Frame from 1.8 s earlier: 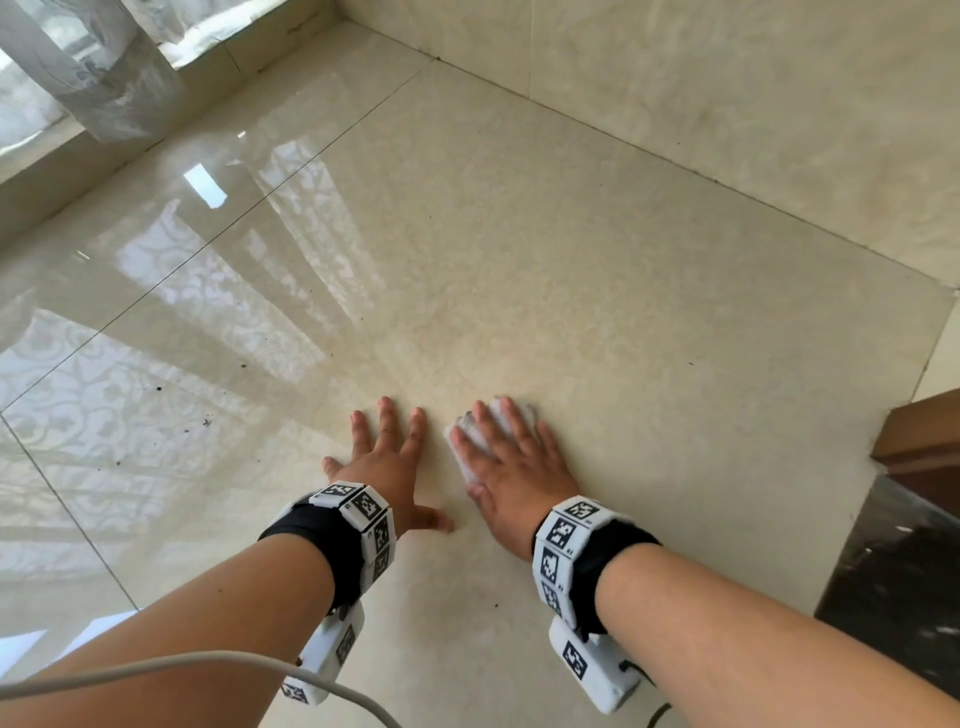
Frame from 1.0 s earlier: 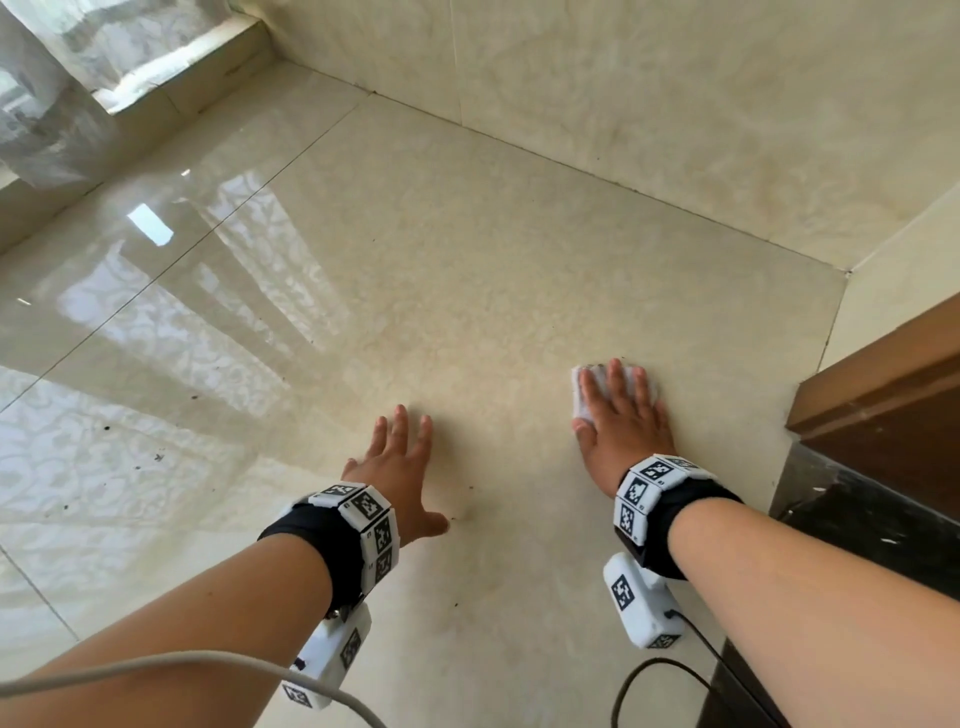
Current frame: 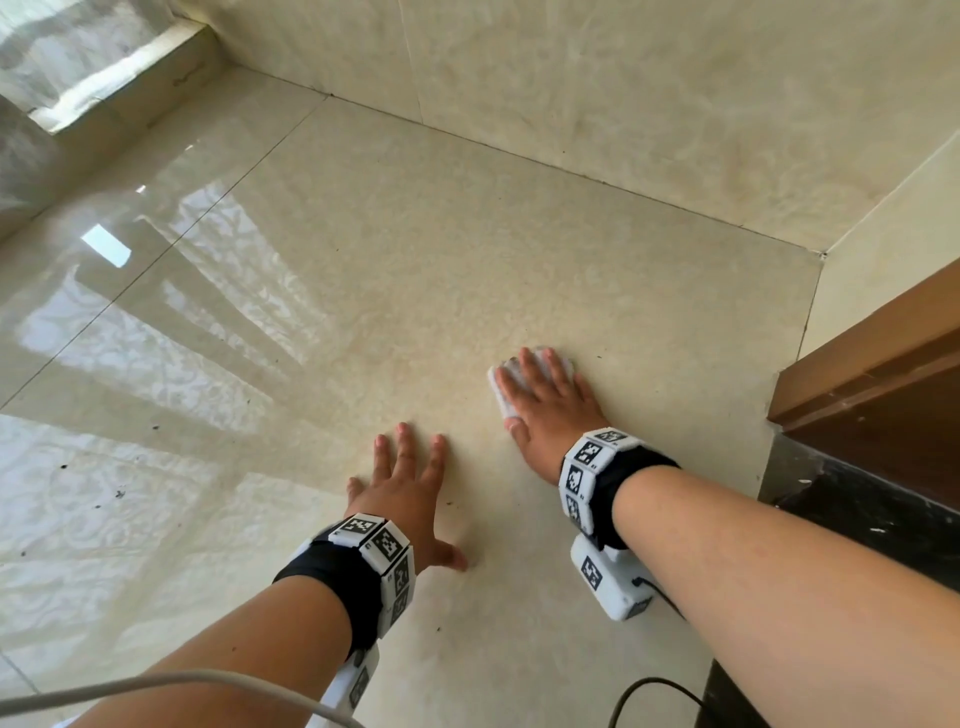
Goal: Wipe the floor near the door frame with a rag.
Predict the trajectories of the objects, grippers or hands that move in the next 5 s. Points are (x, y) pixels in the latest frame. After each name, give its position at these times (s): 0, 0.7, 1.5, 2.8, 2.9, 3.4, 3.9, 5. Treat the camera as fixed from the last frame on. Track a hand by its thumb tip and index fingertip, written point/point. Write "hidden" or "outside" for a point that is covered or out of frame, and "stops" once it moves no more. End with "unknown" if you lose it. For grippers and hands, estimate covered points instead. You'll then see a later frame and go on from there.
small white rag: (530, 383) (703, 383) (449, 448) (500, 423) (452, 446) (411, 478) (538, 414) (399, 499)
left hand: (462, 561)/(435, 427) (454, 573)/(421, 440) (412, 592)/(373, 458) (396, 578)/(354, 459) (398, 573)/(357, 458) (387, 586)/(338, 471) (368, 611)/(302, 490) (381, 624)/(321, 499)
right hand: (517, 408)/(507, 356) (655, 392)/(685, 351) (436, 484)/(416, 429) (467, 456)/(464, 399) (430, 480)/(418, 421) (406, 515)/(381, 458) (510, 440)/(516, 388) (392, 540)/(362, 488)

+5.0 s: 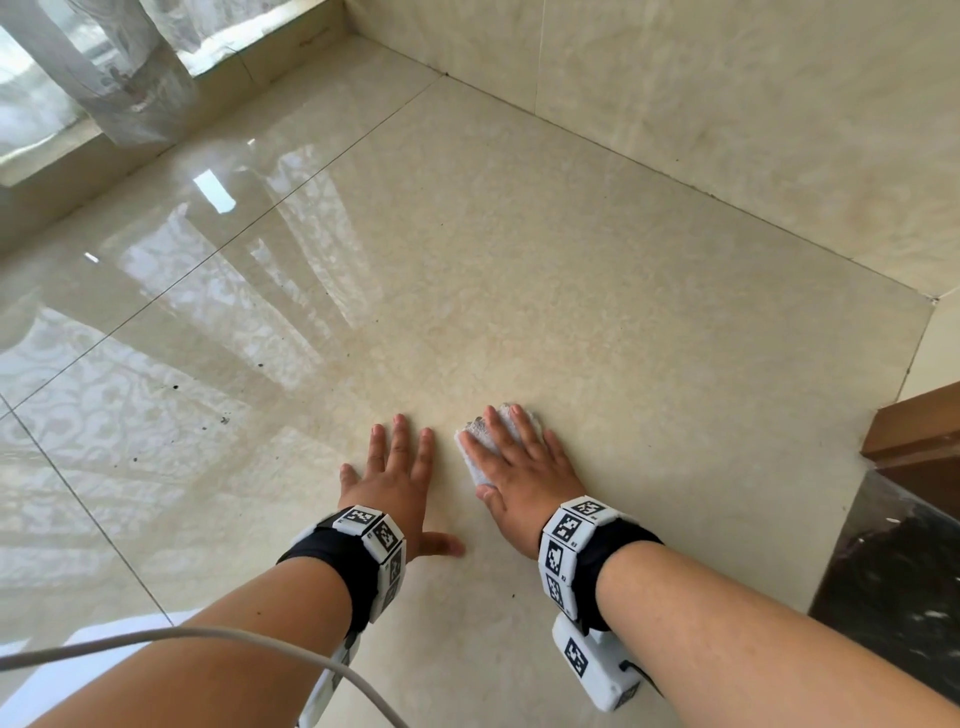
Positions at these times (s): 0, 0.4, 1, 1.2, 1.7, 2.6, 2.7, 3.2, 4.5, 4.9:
small white rag: (499, 440) (614, 402) (498, 439) (444, 468) (445, 370) (349, 414) (356, 416) (423, 347) (482, 315) (479, 314)
left hand: (464, 550)/(423, 422) (468, 549)/(423, 428) (445, 539)/(383, 427) (426, 533)/(362, 427) (377, 514)/(307, 414) (358, 483)/(280, 394) (345, 491)/(259, 405) (308, 495)/(213, 421) (411, 539)/(326, 442) (427, 551)/(343, 446)
right hand: (486, 476)/(467, 421) (586, 424)/(590, 372) (482, 484)/(456, 428) (438, 515)/(401, 465) (434, 404)/(413, 355) (343, 451)/(308, 406) (351, 451)/(316, 407) (406, 373)/(398, 326) (460, 343)/(454, 299) (456, 341)/(446, 301)

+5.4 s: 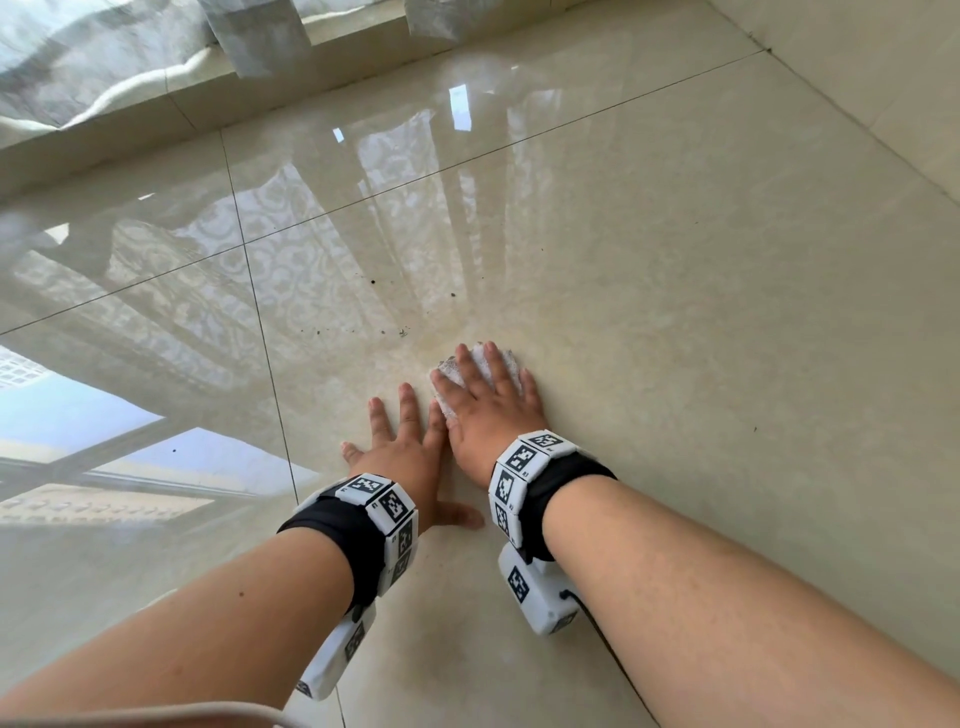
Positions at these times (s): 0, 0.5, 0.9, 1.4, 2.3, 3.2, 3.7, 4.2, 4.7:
small white rag: (475, 380) (573, 357) (471, 420) (409, 439) (454, 436) (621, 396) (503, 465) (596, 452) (629, 473)
left hand: (477, 521)/(433, 396) (447, 533)/(395, 405) (422, 533)/(363, 411) (378, 509)/(315, 401) (371, 573)/(318, 441) (434, 573)/(403, 426) (466, 589)/(444, 437) (459, 607)/(434, 451) (436, 594)/(408, 443)
right hand: (451, 404)/(435, 360) (538, 385)/(539, 331) (443, 451)/(431, 391) (393, 474)/(371, 419) (434, 472)/(418, 412) (582, 421)/(591, 367) (477, 496)/(464, 437) (576, 479)/(571, 417) (591, 499)/(598, 436)

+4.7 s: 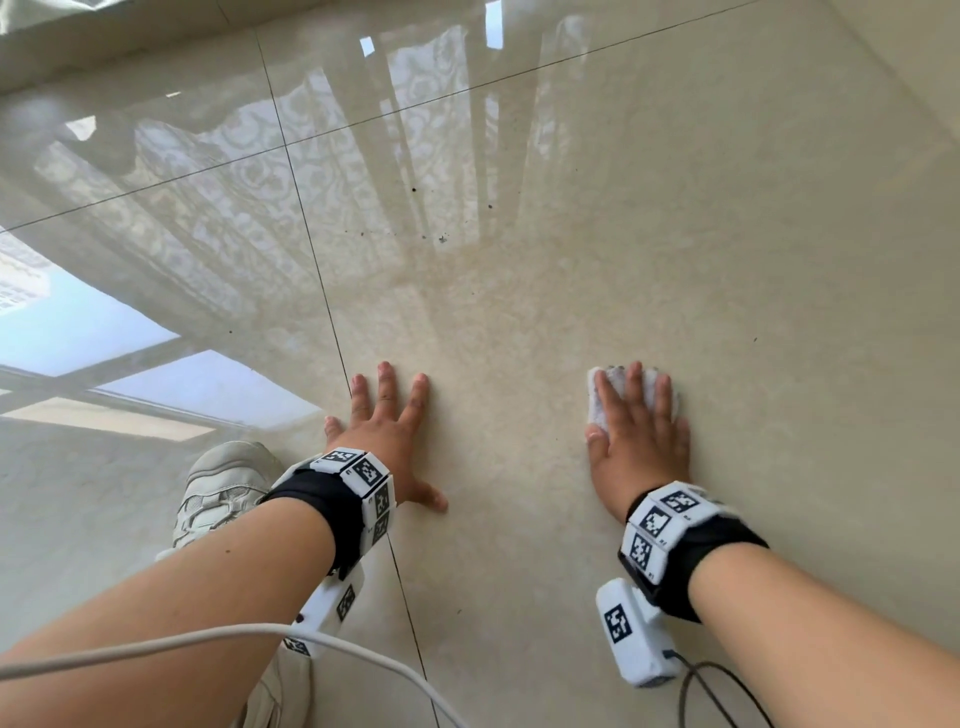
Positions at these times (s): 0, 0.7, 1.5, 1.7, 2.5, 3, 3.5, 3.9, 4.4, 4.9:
small white rag: (631, 399) (509, 423) (658, 353) (613, 370) (525, 385) (652, 323) (435, 434) (398, 456) (522, 398) (526, 419)
left hand: (446, 507)/(418, 371) (437, 494)/(404, 360) (425, 464)/(388, 332) (425, 461)/(387, 330) (423, 465)/(379, 330) (401, 477)/(351, 333) (341, 557)/(259, 383) (329, 555)/(261, 395) (320, 539)/(278, 388) (324, 505)/(304, 378)
right hand: (593, 423)/(603, 365) (493, 456)/(475, 399) (615, 378)/(632, 321) (571, 402)/(580, 339) (516, 419)/(496, 358) (611, 349)/(628, 290) (406, 483)/(369, 413) (394, 492)/(358, 429) (493, 428)/(495, 362) (497, 451)/(498, 388)

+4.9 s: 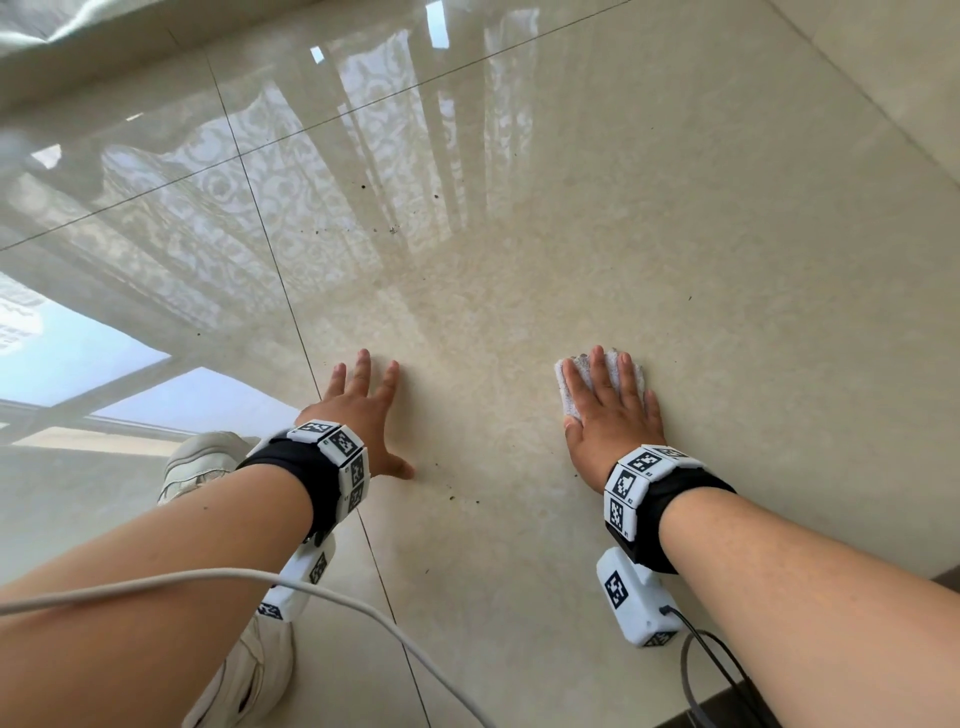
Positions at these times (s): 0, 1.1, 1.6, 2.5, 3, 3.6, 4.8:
small white rag: (600, 384) (657, 404) (553, 423) (632, 361) (513, 446) (566, 430) (528, 472)
left hand: (413, 470)/(391, 353) (447, 485)/(426, 371) (446, 531)/(417, 406) (495, 548)/(445, 417) (505, 557)/(452, 427) (514, 562)/(466, 424) (507, 537)/(471, 408)
right hand: (574, 416)/(571, 357) (626, 429)/(629, 375) (527, 456)/(518, 398) (596, 384)/(605, 332) (486, 494)/(472, 429) (551, 455)/(540, 395) (501, 508)/(483, 450)

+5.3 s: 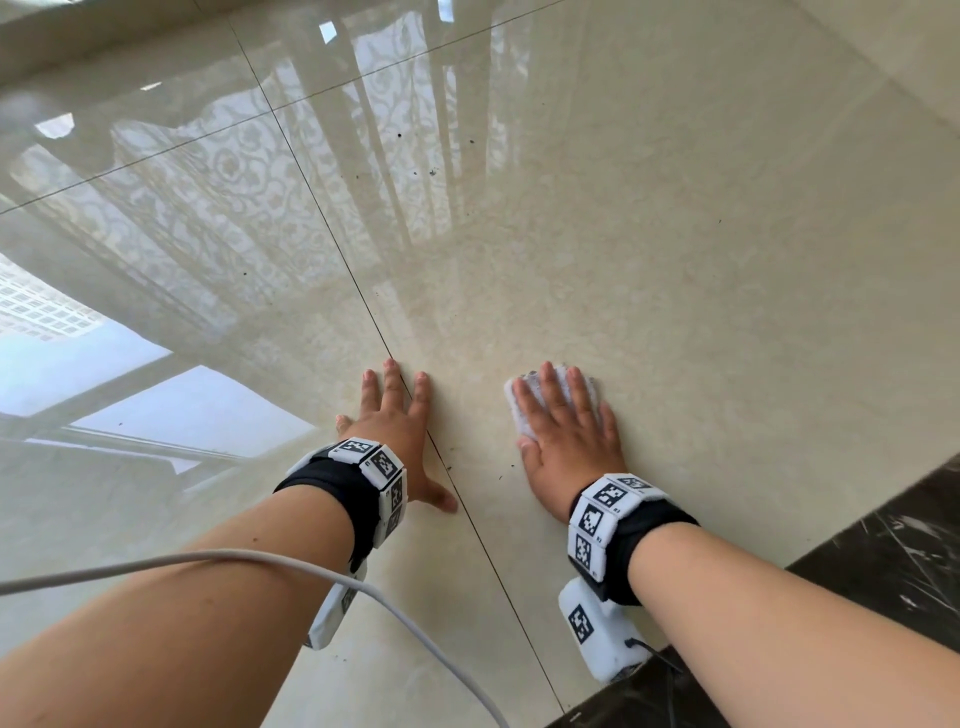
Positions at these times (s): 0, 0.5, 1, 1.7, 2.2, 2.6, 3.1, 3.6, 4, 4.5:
small white rag: (550, 401) (541, 397) (525, 415) (622, 428) (579, 456) (718, 423) (588, 453) (772, 423) (723, 443) (588, 491)
left hand: (455, 509)/(418, 369) (458, 492)/(423, 352) (475, 486)/(444, 350) (497, 502)/(475, 363) (485, 512)/(456, 372) (475, 522)/(446, 383) (528, 528)/(492, 386) (518, 539)/(478, 393) stops
right hand: (526, 430)/(523, 369) (513, 428)/(502, 369) (511, 445)/(489, 390) (586, 458)/(586, 396) (560, 489)/(543, 429) (678, 444)/(691, 389) (569, 487)/(555, 425) (732, 440)/(748, 386) (682, 463)/(700, 402) (563, 528)/(555, 469)

